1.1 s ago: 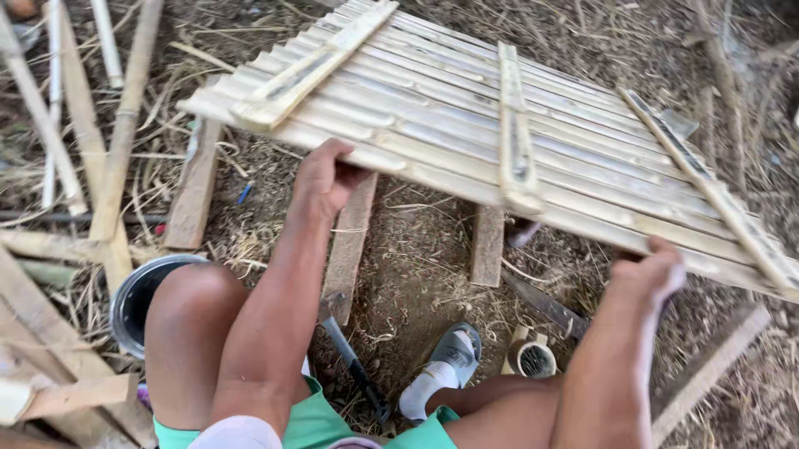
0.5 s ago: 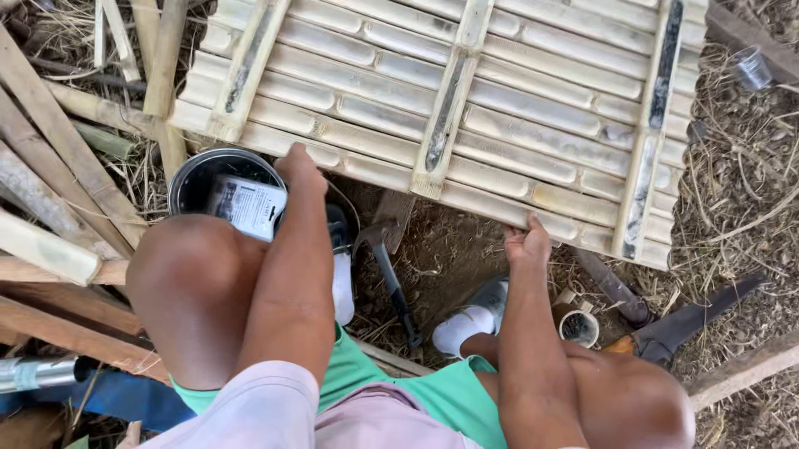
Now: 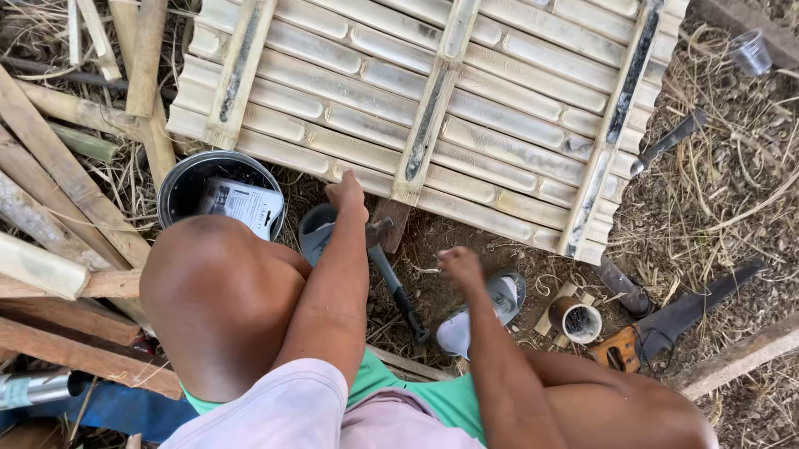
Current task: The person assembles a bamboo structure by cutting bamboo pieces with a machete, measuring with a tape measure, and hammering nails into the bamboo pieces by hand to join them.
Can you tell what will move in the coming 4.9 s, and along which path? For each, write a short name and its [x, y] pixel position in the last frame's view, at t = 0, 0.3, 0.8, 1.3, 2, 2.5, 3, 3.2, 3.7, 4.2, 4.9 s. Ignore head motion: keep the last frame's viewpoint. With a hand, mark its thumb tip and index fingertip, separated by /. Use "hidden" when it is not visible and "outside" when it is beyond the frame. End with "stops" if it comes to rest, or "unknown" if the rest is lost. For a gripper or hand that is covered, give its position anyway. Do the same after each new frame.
bamboo slat panel: [437, 87] [443, 98] [433, 111] [441, 114] [428, 107] [449, 89] stops
claw hammer: [391, 277] [388, 278] [415, 291] [433, 261] [443, 261] [482, 244] [496, 226] [495, 217] [484, 226] [485, 190] [461, 184]
left hand: [347, 175]/[331, 187] [346, 176]/[345, 184] [342, 163]/[342, 168] [334, 186]/[335, 190] [356, 191]/[336, 198] [428, 124]/[417, 118] [357, 21]/[350, 15] [355, 136]/[346, 113] [405, 193]/[375, 136] [402, 202]/[370, 141] [391, 197]/[368, 132]
right hand: [444, 255]/[443, 259] [386, 298]/[398, 289] [417, 298]/[419, 292] [420, 271]/[433, 269] [430, 274]/[445, 276] [471, 244]/[482, 245] [482, 245]/[489, 245] [482, 249]/[493, 241] [471, 242]/[486, 241] [459, 212]/[470, 216] [449, 196]/[461, 195]

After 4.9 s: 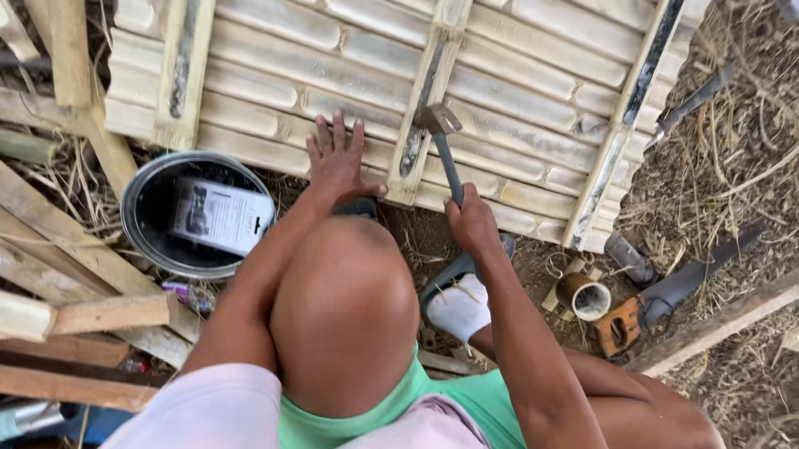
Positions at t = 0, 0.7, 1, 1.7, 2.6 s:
claw hammer: [452, 175] [471, 215] [461, 219] [440, 174] [444, 188]
right hand: [447, 198]/[459, 197] [471, 236]/[485, 227] [463, 235]/[477, 227] [452, 205]/[467, 201] [454, 222]/[469, 212]

